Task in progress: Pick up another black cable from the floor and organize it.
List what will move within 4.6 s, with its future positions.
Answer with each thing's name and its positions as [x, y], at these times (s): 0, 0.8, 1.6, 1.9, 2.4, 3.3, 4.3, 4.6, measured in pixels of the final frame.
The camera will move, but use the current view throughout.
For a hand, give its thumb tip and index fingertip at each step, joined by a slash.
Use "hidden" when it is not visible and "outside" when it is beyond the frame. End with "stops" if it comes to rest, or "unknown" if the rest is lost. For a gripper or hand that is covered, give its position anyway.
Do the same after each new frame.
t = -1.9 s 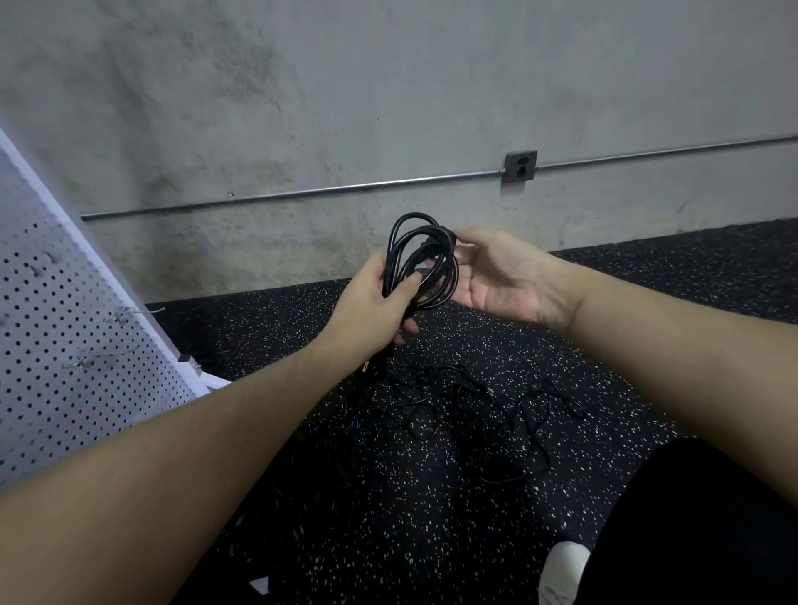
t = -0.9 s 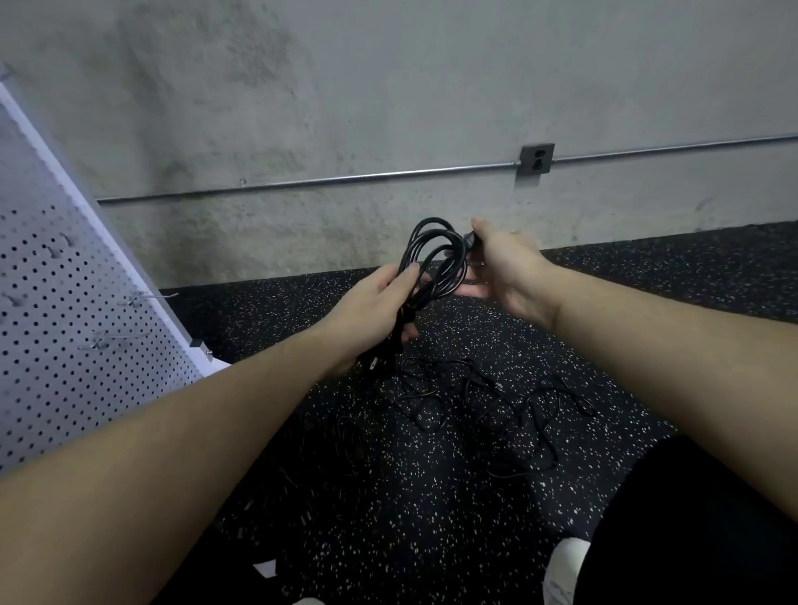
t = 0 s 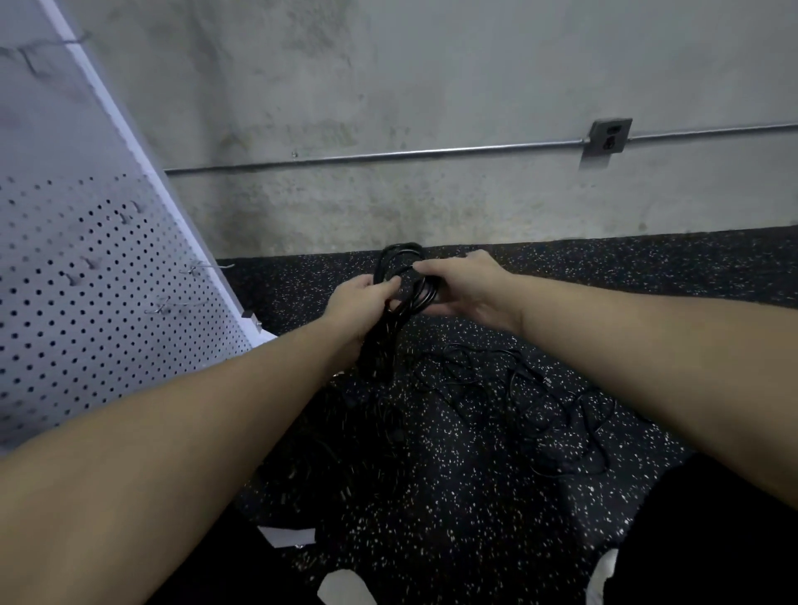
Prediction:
black power cable: [394, 312] [420, 454] [420, 454] [420, 454] [420, 454] hidden hidden hidden
black power cable: [505, 387] [505, 387] [505, 387] [485, 388] [489, 369] [518, 348] [531, 339] [535, 335]
left hand: [400, 281]/[402, 290] [403, 449]/[400, 454] [445, 413]/[451, 409] [446, 411]/[456, 403] [473, 366]/[473, 356] [480, 285]/[483, 276] [503, 250]/[525, 256] [551, 280]/[549, 283]
right hand: [412, 270]/[429, 269] [433, 432]/[436, 418] [504, 415]/[505, 407] [497, 411]/[490, 400] [465, 382]/[469, 381] [520, 346]/[500, 302] [536, 212]/[518, 223] [547, 205]/[530, 218]

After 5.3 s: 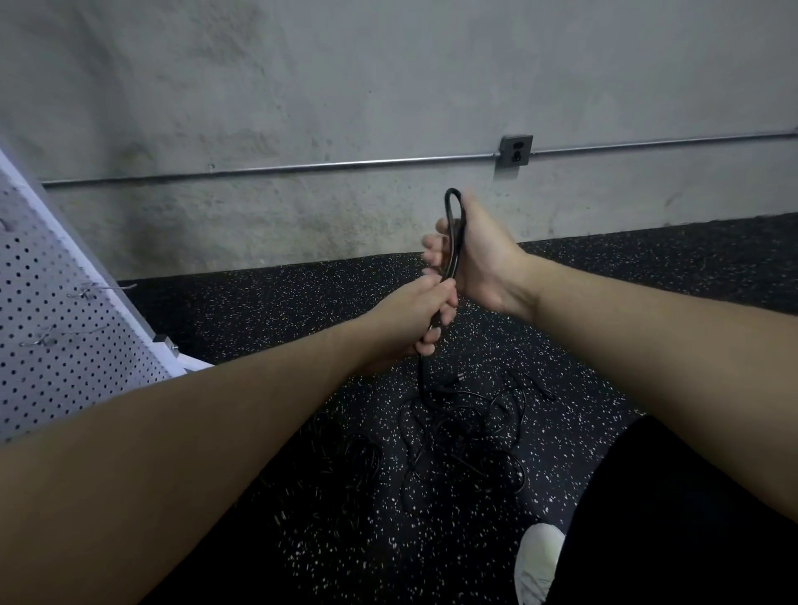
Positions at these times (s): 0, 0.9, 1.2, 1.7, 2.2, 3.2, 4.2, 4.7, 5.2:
black power cable: [439, 306] [427, 285] [439, 253] [432, 261] [445, 248] [360, 220] [426, 263] [428, 263] [440, 260]
left hand: [450, 281]/[456, 302] [377, 278]/[388, 245] [437, 261]/[444, 273] [421, 280]/[433, 281] [459, 281]/[452, 238] [382, 204]/[394, 190] [434, 276]/[415, 305] [439, 260]/[448, 283] [475, 276]/[465, 283]
right hand: [464, 191]/[430, 229] [450, 260]/[444, 278] [446, 222]/[471, 235] [438, 210]/[448, 227] [469, 161]/[490, 197] [430, 328]/[450, 351] [455, 220]/[477, 229] [449, 193]/[459, 226] [448, 167]/[466, 201]

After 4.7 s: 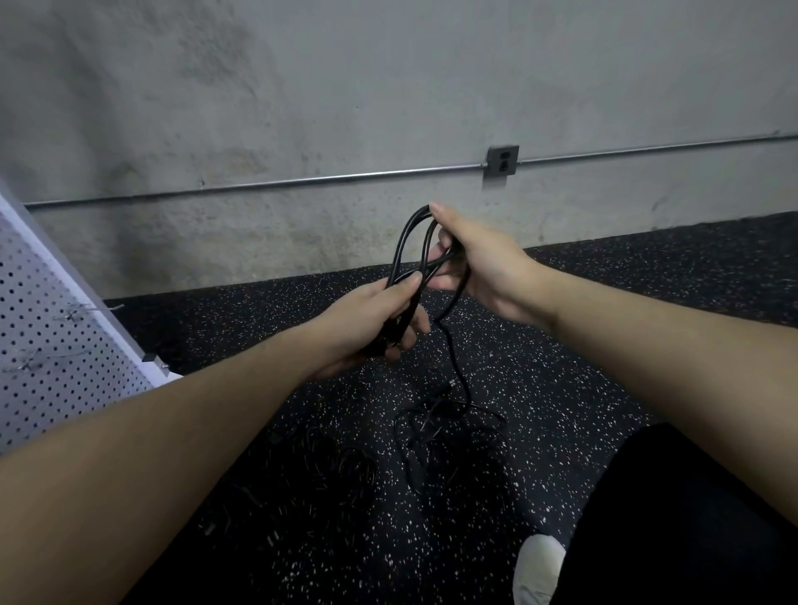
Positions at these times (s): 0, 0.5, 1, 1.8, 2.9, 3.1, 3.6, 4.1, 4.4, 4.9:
black power cable: [411, 277] [424, 274] [429, 280] [331, 231] [405, 272] [408, 279] [382, 254] [367, 255] [305, 256] [317, 246]
left hand: [421, 275]/[432, 297] [458, 290]/[449, 296] [444, 286]/[454, 266] [356, 223]/[358, 228] [430, 287]/[428, 284] [439, 303]/[424, 299] [411, 272]/[398, 269] [395, 262]/[387, 258] [333, 269]/[326, 256] [348, 248]/[339, 242]
right hand: [430, 208]/[440, 241] [428, 184]/[447, 216] [446, 187]/[460, 237] [443, 375]/[472, 385] [445, 221]/[430, 239] [439, 226]/[413, 246] [438, 222]/[427, 237] [407, 267]/[403, 291] [459, 255]/[449, 265] [406, 367]/[439, 385]

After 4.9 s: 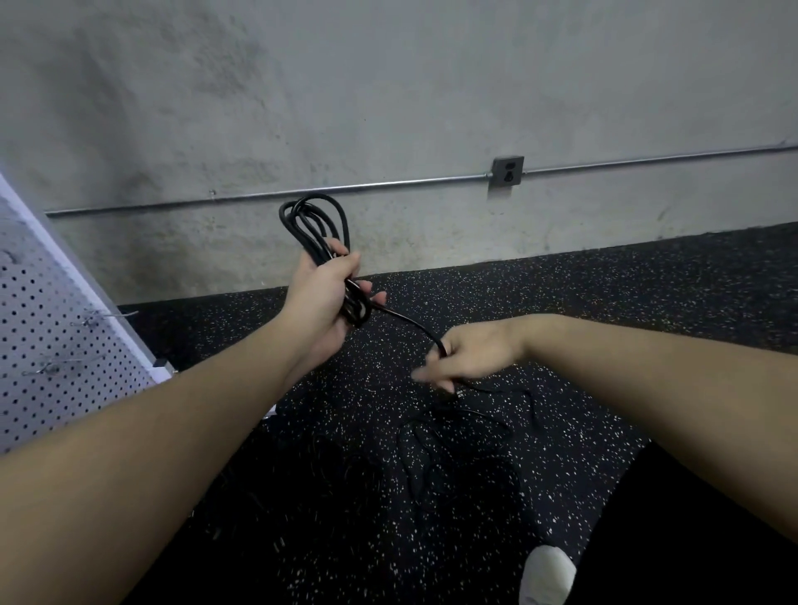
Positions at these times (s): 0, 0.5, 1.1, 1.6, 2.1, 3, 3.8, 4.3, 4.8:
black power cable: [328, 256] [366, 279] [400, 314] [430, 324] [441, 313] [359, 294] [442, 334] [376, 273] [408, 324]
left hand: [357, 258]/[349, 252] [377, 299]/[380, 298] [418, 350]/[407, 336] [437, 367]/[407, 356] [444, 365]/[437, 342] [374, 295]/[337, 300] [450, 322]/[418, 339] [356, 257]/[360, 272] [394, 274]/[366, 331]
right hand: [413, 374]/[446, 392] [416, 280]/[425, 295] [428, 273]/[441, 290] [420, 265]/[441, 275] [431, 258]/[437, 275] [397, 303]/[411, 318] [417, 273]/[433, 287] [404, 326]/[421, 345] [405, 274]/[412, 271]

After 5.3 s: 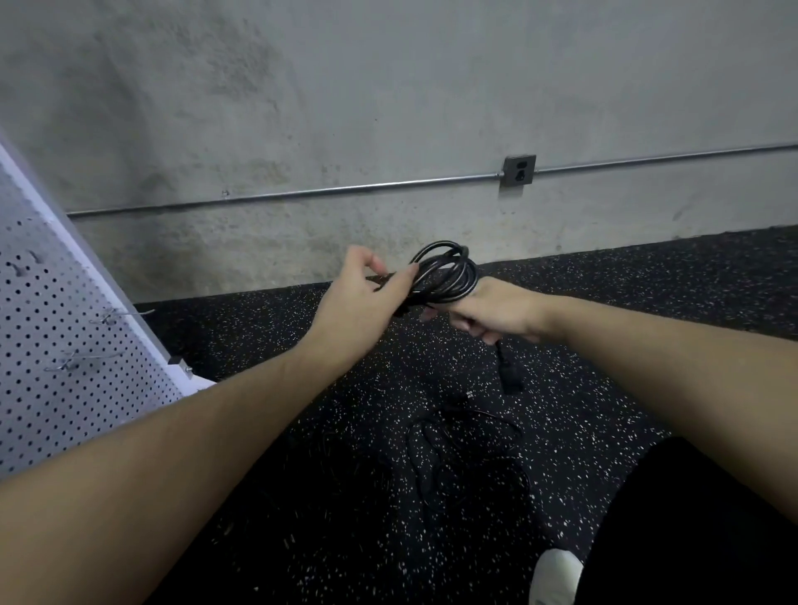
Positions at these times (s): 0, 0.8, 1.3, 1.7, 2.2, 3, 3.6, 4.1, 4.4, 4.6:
black power cable: [426, 279] [378, 273] [386, 311] [452, 329] [425, 284] [412, 290] [419, 284] [403, 276] [401, 280] [405, 275]
left hand: [413, 264]/[396, 264] [389, 267]/[365, 291] [385, 304]/[371, 319] [443, 321]/[422, 334] [425, 281]/[431, 236] [410, 298]/[393, 291] [420, 283]/[422, 262] [400, 269]/[405, 271] stops
right hand: [424, 298]/[426, 328] [416, 287]/[390, 304] [392, 306]/[387, 296] [441, 260]/[454, 235] [443, 252]/[424, 304] [432, 288]/[415, 317] [445, 285]/[436, 272] [424, 263]/[429, 248] [429, 259]/[434, 248] [428, 250]/[422, 259]

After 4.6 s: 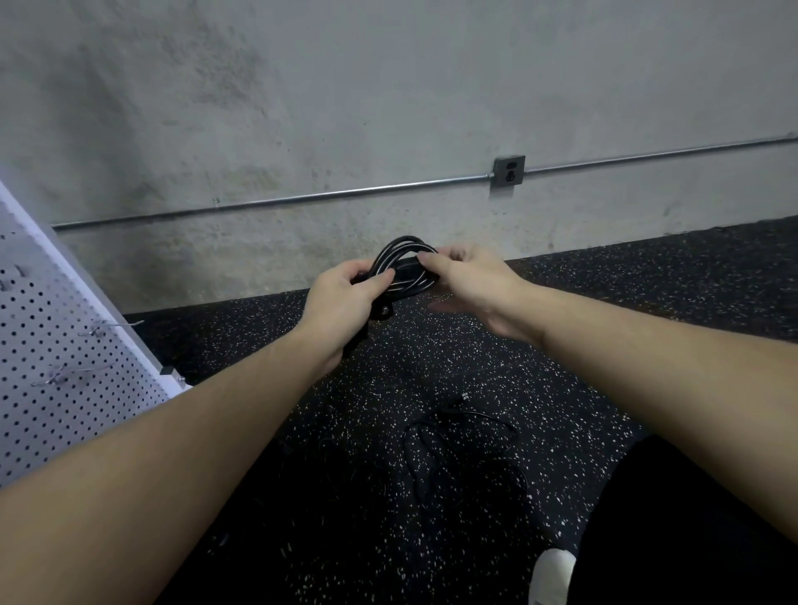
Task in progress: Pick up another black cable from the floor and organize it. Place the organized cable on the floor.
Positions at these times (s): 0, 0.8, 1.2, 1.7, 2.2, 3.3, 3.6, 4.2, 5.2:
black power cable: [393, 279] [387, 286] [380, 289] [388, 301] [379, 307] [393, 300] [368, 344] [355, 392] [373, 486]
left hand: [390, 270]/[394, 272] [395, 265]/[405, 267] [393, 262]/[401, 261] [402, 263]/[399, 268] [391, 274]/[389, 275] [403, 291]/[395, 274] [374, 307]/[372, 310] [353, 344]/[351, 351] [389, 439]/[392, 436]
right hand: [416, 254]/[411, 263] [420, 249]/[411, 255] [417, 250]/[414, 228] [432, 263]/[399, 250] [411, 290]/[397, 271] [395, 239]/[388, 265] [371, 311]/[373, 304] [360, 348]/[354, 349] [450, 474]/[446, 470]

